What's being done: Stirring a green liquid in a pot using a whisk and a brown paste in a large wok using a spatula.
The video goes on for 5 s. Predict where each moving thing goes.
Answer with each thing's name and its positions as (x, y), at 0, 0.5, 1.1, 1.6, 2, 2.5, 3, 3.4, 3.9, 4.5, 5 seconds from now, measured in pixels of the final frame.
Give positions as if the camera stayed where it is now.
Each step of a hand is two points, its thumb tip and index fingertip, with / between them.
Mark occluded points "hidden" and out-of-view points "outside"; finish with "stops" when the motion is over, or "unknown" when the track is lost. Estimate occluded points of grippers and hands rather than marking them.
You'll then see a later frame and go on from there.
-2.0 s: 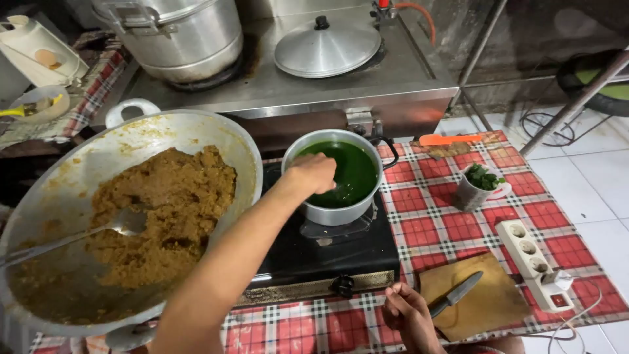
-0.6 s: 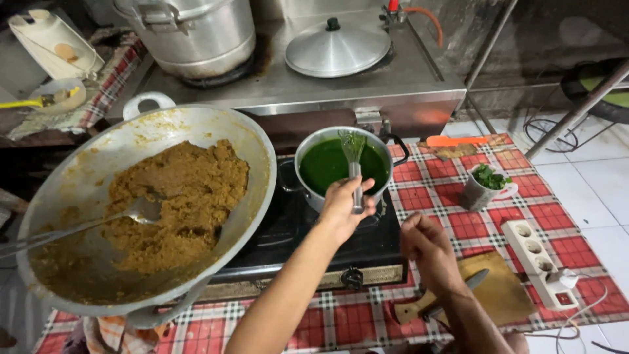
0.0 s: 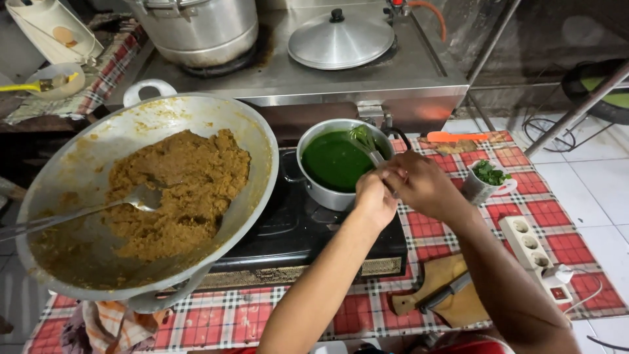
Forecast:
metal whisk: (374, 155) (369, 158) (366, 153) (362, 150) (361, 149) (356, 146) (354, 179) (385, 164) (345, 154) (382, 169) (350, 153)
left hand: (389, 168)/(390, 167) (382, 165)/(388, 163) (384, 160)/(391, 159) (383, 157)/(391, 157) (391, 191)/(375, 173) (322, 210)/(316, 202) (308, 211)/(299, 201) (311, 214)/(302, 201) (310, 219)/(305, 207) (306, 202)/(295, 191) (309, 204)/(292, 188)
right hand: (381, 173)/(385, 172) (390, 182)/(385, 164) (381, 180)/(384, 160) (383, 166)/(384, 144) (385, 164)/(382, 141) (370, 151)/(366, 141) (362, 185)/(356, 174) (396, 166)/(393, 159) (351, 160)/(352, 152) (394, 172)/(388, 162) (355, 159)/(355, 152)

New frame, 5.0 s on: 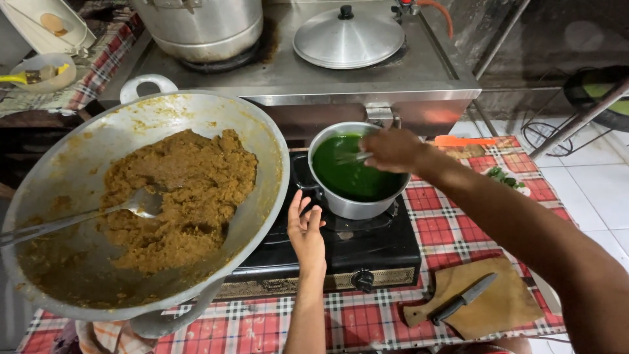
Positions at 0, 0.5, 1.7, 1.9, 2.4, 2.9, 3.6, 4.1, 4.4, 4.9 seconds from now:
metal whisk: (360, 156) (387, 179) (393, 157) (371, 148) (378, 183) (373, 148) (398, 166) (351, 160) (375, 183) (373, 150)
left hand: (318, 209)/(299, 193) (323, 210)/(301, 191) (327, 215)/(309, 197) (326, 219)/(309, 201) (332, 224)/(316, 206) (327, 226)/(313, 210) (331, 226)/(316, 208) (324, 219)/(311, 203) (325, 219)/(312, 202) (324, 225)/(317, 210)
right hand: (365, 162)/(365, 155) (394, 183)/(392, 170) (410, 159)/(415, 153) (387, 151)/(390, 145) (388, 192)/(396, 180) (378, 146)/(392, 146) (405, 166)/(406, 157) (359, 172)/(368, 163) (381, 191)/(383, 176) (377, 155)/(385, 141)

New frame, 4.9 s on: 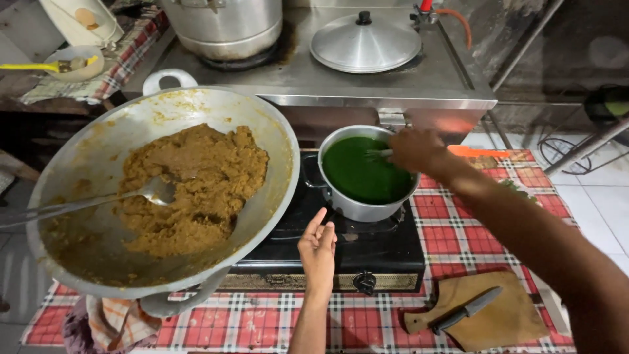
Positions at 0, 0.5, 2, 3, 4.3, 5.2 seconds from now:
metal whisk: (383, 153) (388, 186) (372, 157) (365, 166) (398, 185) (385, 186)
right hand: (388, 158)/(396, 145) (395, 195)/(400, 184) (382, 162)/(386, 159) (372, 175)/(372, 170) (409, 187)/(411, 183) (400, 191)/(400, 188)

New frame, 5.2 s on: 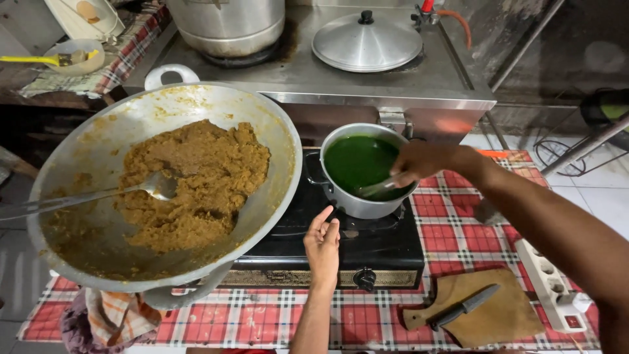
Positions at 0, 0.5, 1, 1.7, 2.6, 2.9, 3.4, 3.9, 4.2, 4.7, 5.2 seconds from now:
metal whisk: (385, 184) (383, 150) (385, 185) (369, 166) (379, 151) (366, 181) (403, 156) (373, 184) (406, 173) (359, 158) (391, 148)
right hand: (401, 189)/(401, 186) (394, 156)/(403, 151) (393, 191)/(398, 185) (379, 181)/(379, 173) (396, 161)/(402, 162) (378, 191)/(375, 185) (411, 161)/(414, 157) (384, 195)/(378, 184) (419, 173)/(415, 166) (369, 167)/(368, 160) (410, 158)/(405, 150)

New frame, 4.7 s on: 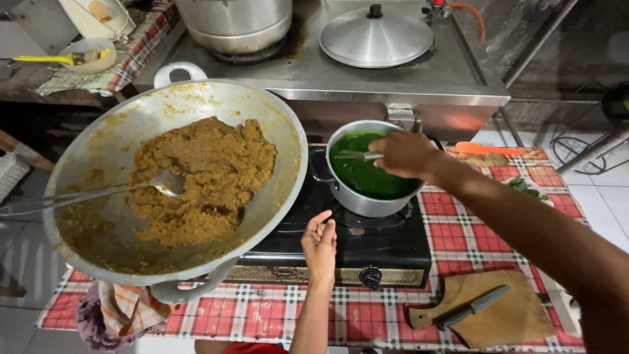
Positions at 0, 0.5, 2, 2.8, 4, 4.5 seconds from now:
metal whisk: (366, 156) (398, 147) (369, 163) (376, 149) (372, 179) (414, 152)
right hand: (376, 166)/(375, 159) (418, 157)/(413, 149) (377, 175)/(376, 170) (387, 158)/(392, 157) (379, 187)/(377, 179) (425, 157)/(433, 152)

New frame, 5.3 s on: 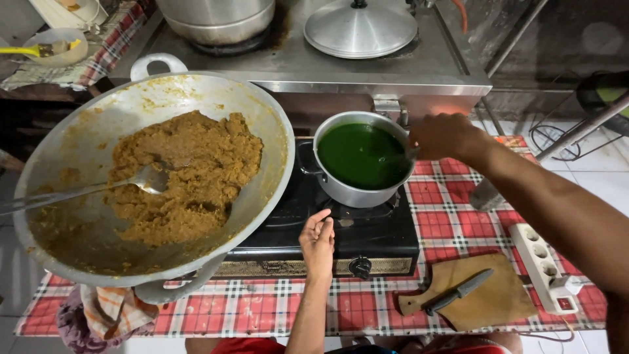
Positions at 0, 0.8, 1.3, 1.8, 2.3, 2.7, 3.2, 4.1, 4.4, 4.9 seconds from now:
metal whisk: (405, 155) (391, 169) (369, 139) (387, 167) (361, 136) (379, 172) (378, 133) (388, 168) (398, 164) (401, 159)
right hand: (410, 158)/(416, 149) (403, 172)/(401, 168) (376, 144)/(376, 142) (397, 171)/(395, 163) (372, 139)/(372, 138) (394, 179)/(391, 168) (397, 127)/(393, 132) (400, 173)/(403, 161) (409, 168)/(411, 160) (415, 163)/(410, 156)

